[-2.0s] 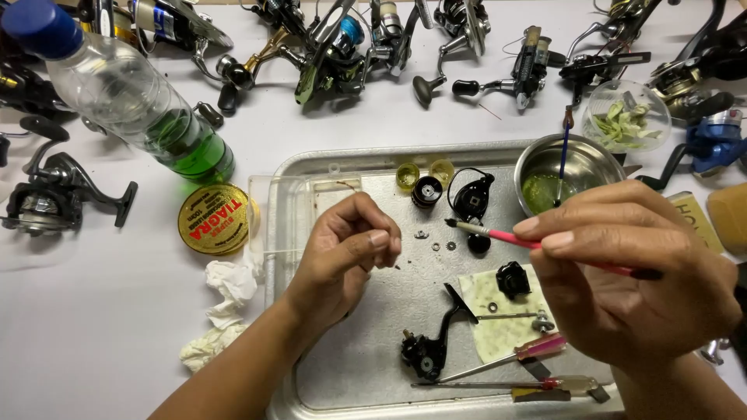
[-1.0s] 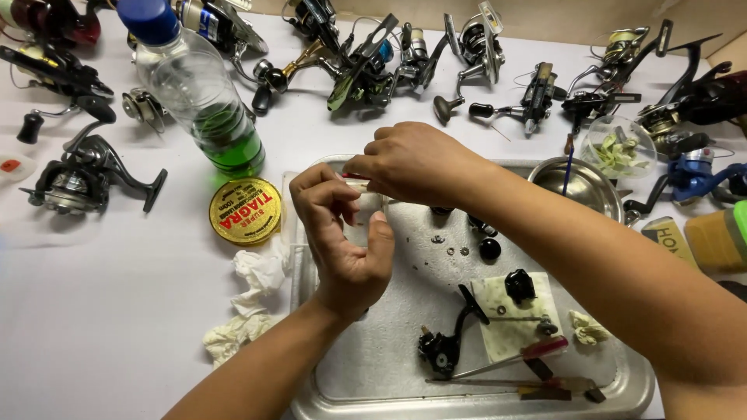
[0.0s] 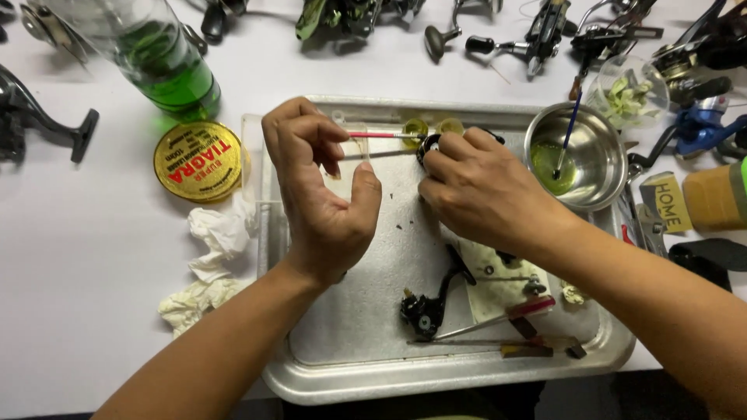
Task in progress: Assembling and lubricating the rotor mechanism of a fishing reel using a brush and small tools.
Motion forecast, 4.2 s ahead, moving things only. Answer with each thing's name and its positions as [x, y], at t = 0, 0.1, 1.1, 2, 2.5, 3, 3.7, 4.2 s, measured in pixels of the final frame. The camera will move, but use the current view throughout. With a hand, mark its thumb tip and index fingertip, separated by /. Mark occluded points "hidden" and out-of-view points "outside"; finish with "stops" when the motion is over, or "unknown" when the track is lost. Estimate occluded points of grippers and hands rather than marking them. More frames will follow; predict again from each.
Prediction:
black reel body with foot: [427, 310] [427, 310] [427, 310] [427, 310] [427, 310] [422, 312] [465, 235] [446, 226]
small silver slider piece: hidden hidden [425, 321] [423, 321] [423, 321] [419, 318] [468, 239] hidden
left hand: [361, 173]/[339, 143] [364, 173]/[339, 144] [367, 174]/[346, 145] [372, 173]/[352, 145] [385, 173]/[375, 155] [390, 175]/[383, 156] [447, 194]/[476, 203] [444, 229]/[465, 194]
right hand: [437, 183]/[449, 195] [430, 183]/[448, 191] [424, 320]/[435, 312] [442, 302]/[444, 298] [440, 311]/[434, 289] [440, 299]/[445, 293] [498, 237]/[500, 222] [483, 217]/[485, 211]

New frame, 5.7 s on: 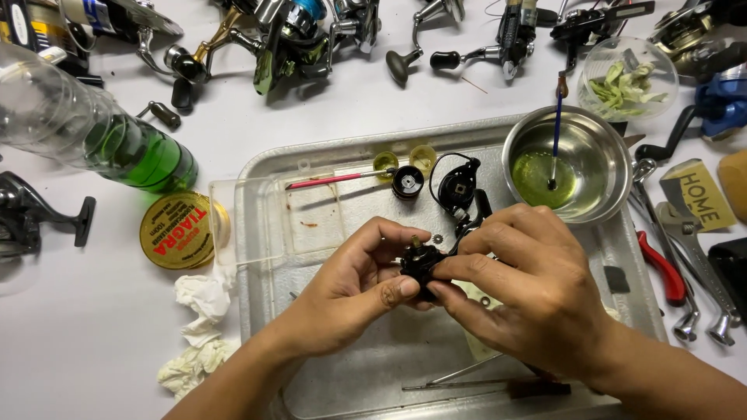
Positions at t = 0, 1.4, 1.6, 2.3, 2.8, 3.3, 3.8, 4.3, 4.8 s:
black reel body with foot: [425, 268] [404, 240] [392, 238] [382, 234] [380, 233] [369, 224] [403, 264] [431, 326] [427, 327]
thin metal shaft: [495, 320] [495, 320] [495, 320] [495, 320] [495, 320] [467, 312] [601, 271] [583, 239] [531, 263]
small silver slider piece: hidden [392, 248] [381, 245] [369, 244] [369, 244] [356, 235] hidden hidden hidden
left hand: [415, 283]/[426, 243] [378, 242]/[397, 203] [367, 237]/[384, 200] [358, 233]/[372, 197] [357, 233]/[372, 196] [342, 224]/[334, 198] [380, 262]/[374, 245] [408, 319]/[406, 308] [407, 320]/[401, 302]
right hand: [426, 278]/[439, 272] [498, 240]/[517, 234] [499, 290]/[527, 298] [490, 304]/[499, 320] [500, 296]/[502, 310] [489, 287]/[497, 295] [542, 250]/[538, 248] [516, 214]/[515, 203] [499, 228]/[504, 215]

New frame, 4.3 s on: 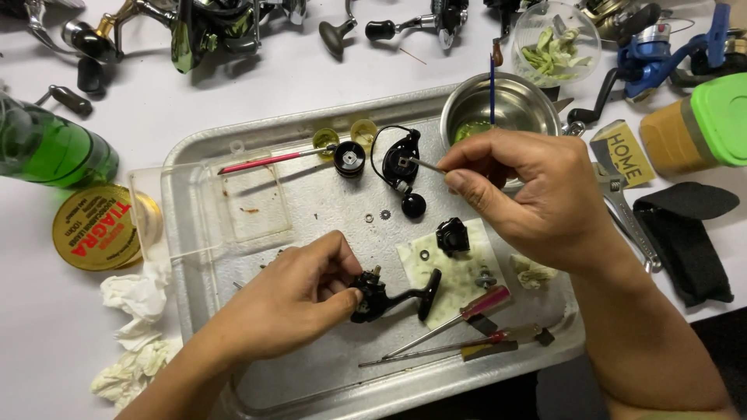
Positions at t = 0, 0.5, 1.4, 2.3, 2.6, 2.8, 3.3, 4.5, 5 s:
thin metal shaft: [437, 169] [404, 190] [406, 187] [415, 190] [430, 177] [432, 172] [444, 167] [462, 161] [429, 190]
left hand: [354, 295]/[353, 284] [355, 296]/[348, 278] [348, 295]/[350, 280] [363, 288]/[351, 273] [364, 297]/[364, 274] [364, 297]/[369, 283] [368, 298]/[366, 288] [304, 255]/[336, 259] [302, 249]/[327, 242]
right hand: [446, 178]/[445, 167] [431, 194]/[435, 180] [425, 192]/[440, 185] [427, 194]/[441, 179] [438, 174]/[438, 150] [441, 168]/[437, 152] [448, 159]/[440, 155] [454, 153]/[453, 153] [430, 190]/[447, 184]

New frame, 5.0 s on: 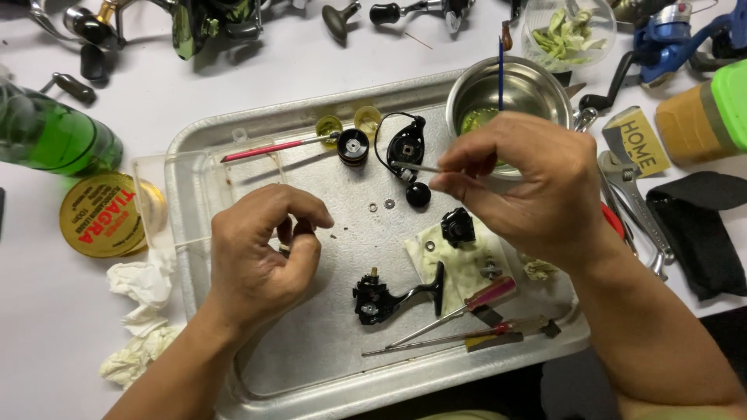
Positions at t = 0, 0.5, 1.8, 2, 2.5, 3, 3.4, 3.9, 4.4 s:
pink-handled brush: [279, 147] [279, 147] [279, 147] [279, 147] [279, 147] [269, 136] [296, 59] [342, 57] [447, 184]
thin metal shaft: [425, 169] [383, 242] [386, 239] [374, 256] [274, 212] [273, 222] [266, 219] [299, 216] [333, 242]
left hand: [301, 235]/[327, 229] [377, 254]/[366, 250] [369, 264]/[366, 250] [382, 281]/[378, 252] [279, 198]/[271, 187] [275, 198]/[269, 189] [261, 185]/[263, 181] [277, 185]/[273, 189] [309, 204]/[303, 205]
right hand: [431, 175]/[449, 169] [388, 248]/[409, 239] [416, 235]/[423, 228] [389, 253]/[392, 256] [315, 144]/[308, 137] [276, 139]/[280, 129] [305, 97]/[300, 76] [330, 76]/[339, 58] [430, 201]/[456, 172]

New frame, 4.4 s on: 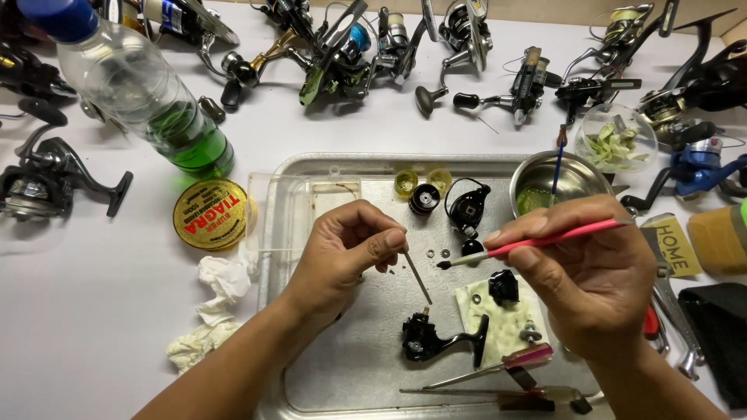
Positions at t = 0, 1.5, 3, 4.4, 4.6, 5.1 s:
pink-handled brush: [532, 243] [496, 266] [505, 252] [502, 267] [504, 276] [501, 271]
thin metal shaft: [416, 273] [418, 288] stops
left hand: [403, 238]/[395, 238] [407, 245]/[400, 246] [413, 250]/[409, 247] [412, 249]/[403, 251] [412, 248]/[405, 248] [413, 249]/[414, 246]
right hand: [515, 253]/[542, 235] [477, 277]/[494, 265] [496, 264]/[507, 250] [483, 279]/[499, 265] [484, 286]/[497, 272] [482, 282]/[495, 271]

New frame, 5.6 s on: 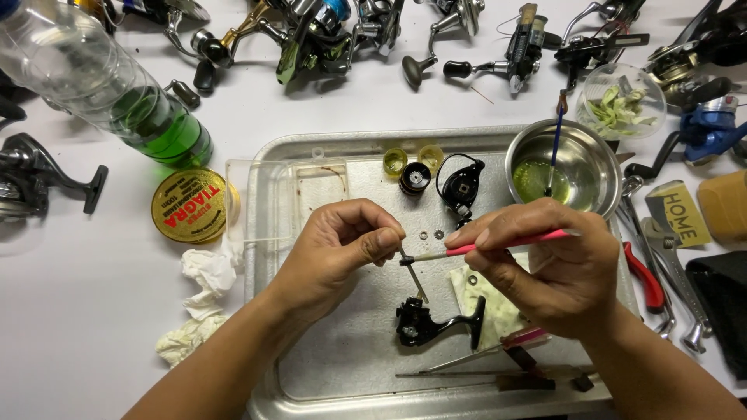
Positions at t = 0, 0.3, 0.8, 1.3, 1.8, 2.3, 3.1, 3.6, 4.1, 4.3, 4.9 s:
pink-handled brush: [488, 246] [498, 263] [509, 232] [491, 233] [496, 231] [496, 237] [500, 258] [510, 255] [501, 250] [494, 235] [512, 254]
right hand: [472, 258]/[487, 246] [477, 272]/[491, 259] [494, 243]/[508, 229] [487, 244]/[496, 232] [485, 242]/[501, 226] [475, 248]/[494, 232] [471, 264]/[489, 252] [486, 262]/[496, 250] [480, 264]/[492, 247] [476, 249]/[492, 231] [488, 265]/[499, 250]

